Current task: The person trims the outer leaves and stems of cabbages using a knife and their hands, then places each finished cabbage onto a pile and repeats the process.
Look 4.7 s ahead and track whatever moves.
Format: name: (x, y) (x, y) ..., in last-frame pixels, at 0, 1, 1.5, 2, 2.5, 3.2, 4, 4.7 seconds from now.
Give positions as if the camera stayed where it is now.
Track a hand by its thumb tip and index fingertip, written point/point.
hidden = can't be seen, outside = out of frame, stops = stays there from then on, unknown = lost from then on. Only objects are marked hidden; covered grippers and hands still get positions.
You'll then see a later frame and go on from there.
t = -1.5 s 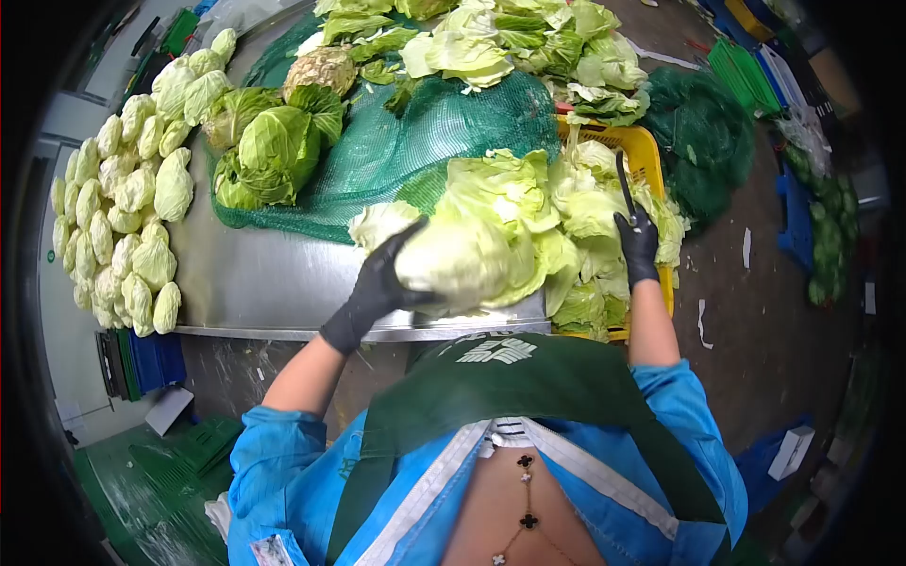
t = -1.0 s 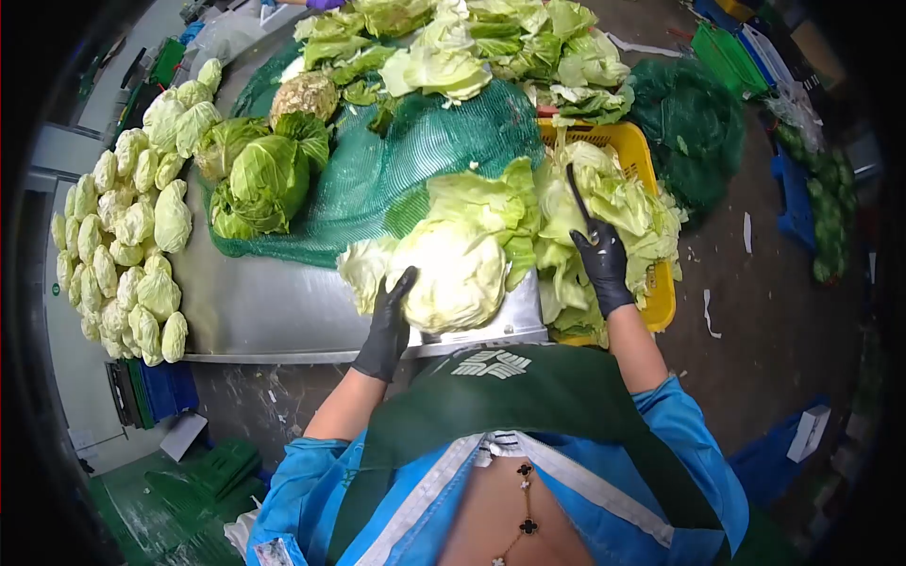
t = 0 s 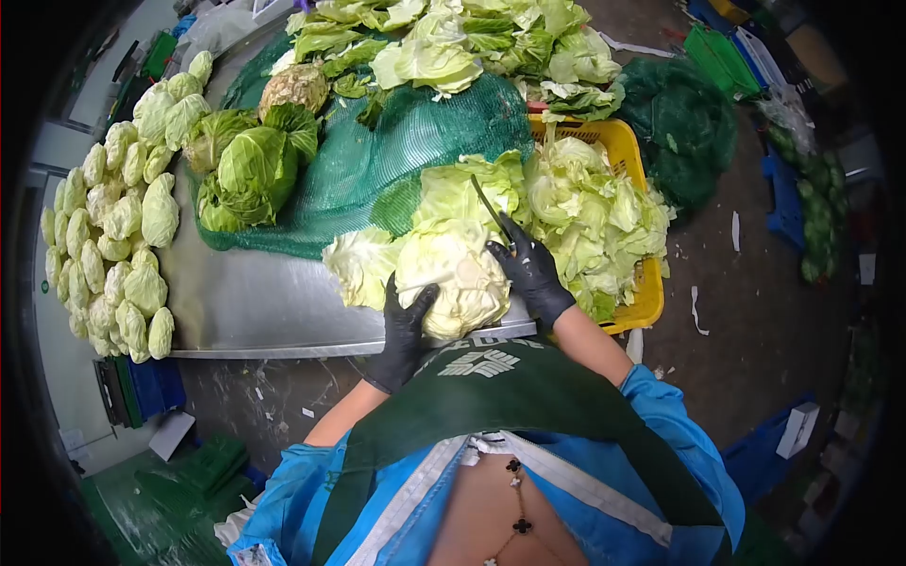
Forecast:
knife with wooden handle: (490, 209) (572, 223) (510, 239) (473, 245) (488, 246) (537, 205) (503, 220) (525, 233)
pale peeled cabbage: (453, 280) (436, 254) (443, 235) (442, 254) (445, 254) (458, 284) (467, 275) (469, 287)
left hand: (436, 287)/(418, 263) (331, 256)/(377, 227) (399, 257)/(408, 236) (410, 251)/(414, 243) (414, 250)/(416, 239) (407, 282)/(421, 234) (456, 286)/(466, 248) (442, 201)/(437, 193)
right hand: (493, 243)/(507, 212) (562, 213)/(539, 163) (509, 263)/(506, 246) (498, 271)/(505, 269) (508, 271)/(515, 272) (491, 222)/(504, 195) (500, 292)/(504, 215) (505, 301)/(512, 240)

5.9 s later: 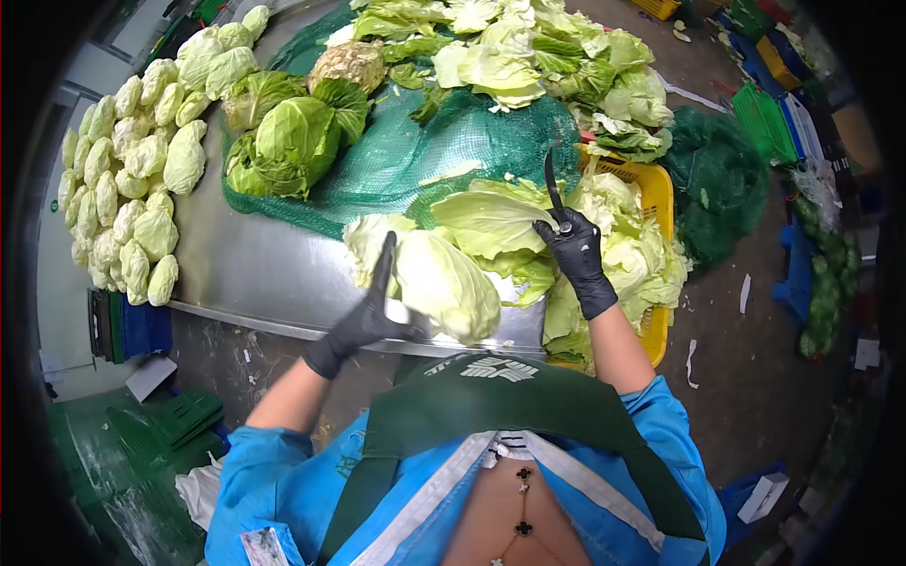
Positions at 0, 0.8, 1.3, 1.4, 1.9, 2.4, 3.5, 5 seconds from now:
knife with wooden handle: (553, 191) (491, 261) (590, 218) (610, 214) (508, 131) (198, 242) (328, 243) (373, 209)
pale peeled cabbage: (446, 286) (462, 288) (506, 255) (516, 255) (394, 290) (188, 270) (156, 226) hidden
large green leafy cabbage: (297, 137) (297, 137) (297, 137) (297, 137) (297, 137) (297, 137) (297, 137) (320, 237)
left hand: (424, 335)/(396, 236) (455, 229)/(454, 227) (480, 268)/(456, 186) (446, 243)/(440, 166) (321, 301)/(372, 261) (155, 298)/(182, 265) (142, 247)/(151, 227) (264, 220)/(264, 193)
right hand: (536, 225)/(547, 216) (469, 331)/(489, 260) (552, 267)/(556, 236) (581, 262)/(570, 231) (450, 197)/(449, 185) (210, 261)/(196, 224) (319, 267)/(333, 251) (354, 226)/(380, 199)

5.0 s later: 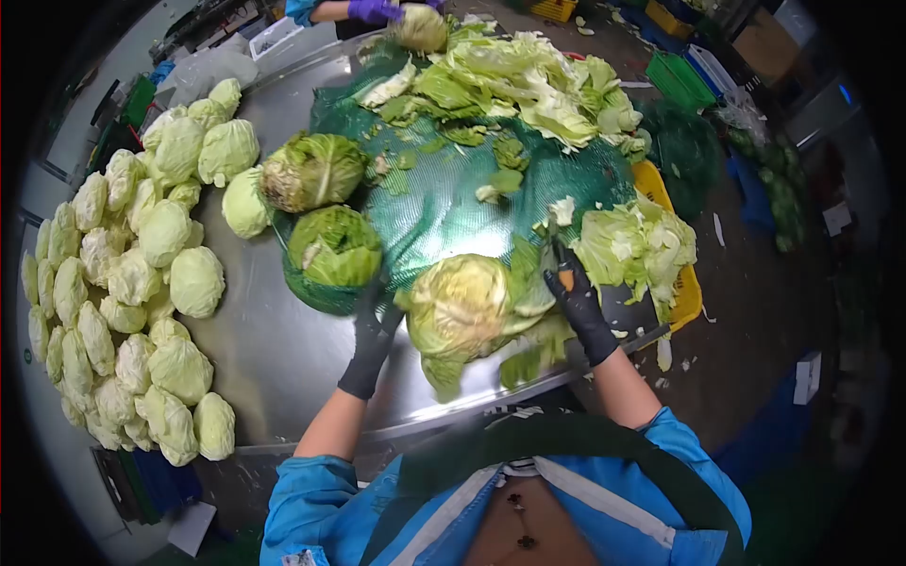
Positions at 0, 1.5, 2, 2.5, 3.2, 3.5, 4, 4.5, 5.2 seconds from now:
knife with wooden handle: (556, 255) (649, 262) (651, 227) (637, 182) (642, 226) (630, 220) (601, 214) (588, 213) (667, 246)
large green leafy cabbage: (464, 306) (608, 265) (617, 241) (612, 256) (594, 219) (581, 215) (570, 206) (562, 209) (621, 260)
left hand: (404, 305)/(389, 274) (633, 293)/(625, 224) (643, 221)/(637, 200) (651, 281)/(643, 215) (626, 222)/(612, 165) (612, 206)/(590, 155) (597, 179)/(567, 143) (593, 202)/(556, 155) (647, 250)/(610, 211)
right hand: (543, 275)/(556, 244) (645, 269)/(644, 255) (650, 269)/(655, 240) (629, 211)/(628, 199) (646, 236)/(646, 217) (635, 233)/(632, 214) (608, 229)/(601, 208) (598, 221)/(590, 215) (668, 252)/(667, 238)

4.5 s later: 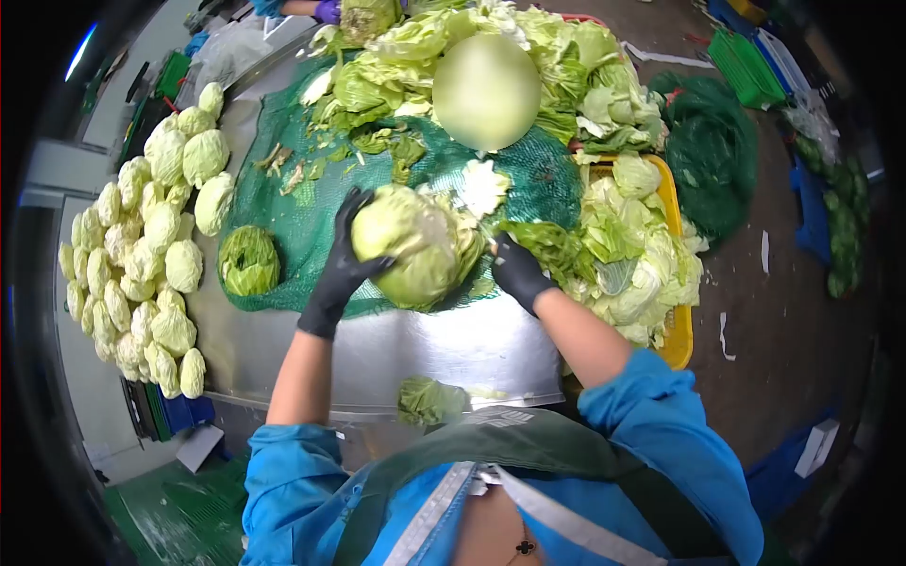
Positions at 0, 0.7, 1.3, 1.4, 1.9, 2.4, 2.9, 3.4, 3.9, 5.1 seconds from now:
knife with wooden handle: (486, 241) (561, 315) (562, 251) (596, 261) (592, 245) (579, 315) (607, 273) (630, 272) (578, 212) (607, 276)
large green leafy cabbage: (413, 246) (500, 323) (506, 322) (490, 326) (497, 287) (527, 290) (534, 296) (502, 301) (535, 311) (571, 285)
left hand: (397, 259)/(367, 194) (492, 325)/(460, 260) (485, 333)/(458, 268) (457, 339)/(448, 270) (488, 303)/(435, 250) (532, 300)/(465, 240) (538, 309)/(473, 249) (485, 310)/(455, 241) (518, 332)/(495, 252) (563, 300)/(538, 228)
right hand: (495, 253)/(492, 242) (559, 325)/(567, 302) (562, 281)/(568, 280) (586, 277)/(595, 272) (565, 278)/(575, 274) (572, 332)/(593, 295) (591, 296)/(620, 266) (612, 282)/(641, 251) (578, 244)/(591, 233) (612, 302)/(627, 268)

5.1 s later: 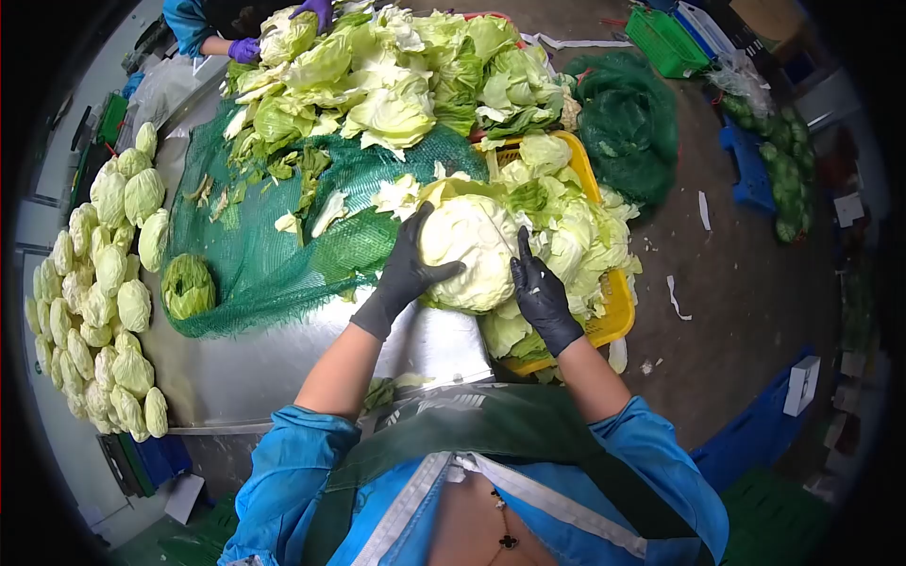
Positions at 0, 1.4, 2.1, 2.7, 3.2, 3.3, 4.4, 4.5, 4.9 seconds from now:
knife with wooden handle: (505, 241) hidden (488, 296) (486, 290) (517, 286) (515, 286) (486, 275) (456, 256) (500, 252)
large green leafy cabbage: (467, 253) (439, 288) (456, 285) (462, 289) (465, 291) (466, 292) (438, 294) stops
left hand: (461, 269)/(427, 206) (445, 329)/(381, 280) (459, 295)/(417, 232) (468, 299)/(420, 240) (472, 305)/(423, 243) (471, 306)/(422, 244) (439, 306)/(383, 259) (437, 305)/(382, 259) (433, 310)/(376, 263)
right hand: (516, 265)/(524, 229) (485, 233)/(496, 217) (496, 327)/(511, 287) (504, 325)/(516, 286) (513, 297)/(536, 262) (507, 284)/(533, 249) (464, 292)/(471, 249) (473, 285)/(472, 257) (474, 268)/(492, 228)

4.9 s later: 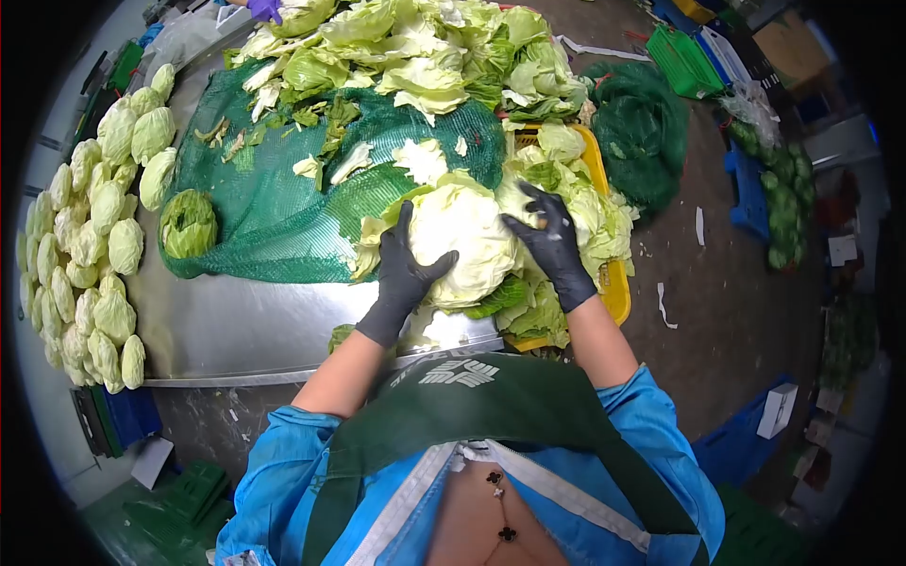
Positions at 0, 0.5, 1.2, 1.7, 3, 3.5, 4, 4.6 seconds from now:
knife with wooden handle: (529, 209) (555, 221) (529, 243) (527, 212) (437, 209) (525, 177) (512, 177) (457, 239)
large green leafy cabbage: (459, 245) (460, 248) (471, 250) (450, 263) (351, 283) (413, 265) (406, 221) (402, 238)
left hand: (455, 260)/(403, 207) (454, 262)/(402, 201) (484, 262)/(440, 211) (438, 292)/(410, 234) (347, 295)/(301, 259) (405, 329)/(341, 238) (348, 252)/(360, 220) (405, 254)/(375, 235)
right hand: (503, 221)/(524, 186) (544, 229)/(556, 209) (523, 252)/(548, 224) (515, 244)/(530, 233) (408, 273)/(434, 191) (524, 200)/(505, 202) (487, 253)/(483, 202) (457, 272)/(469, 238)

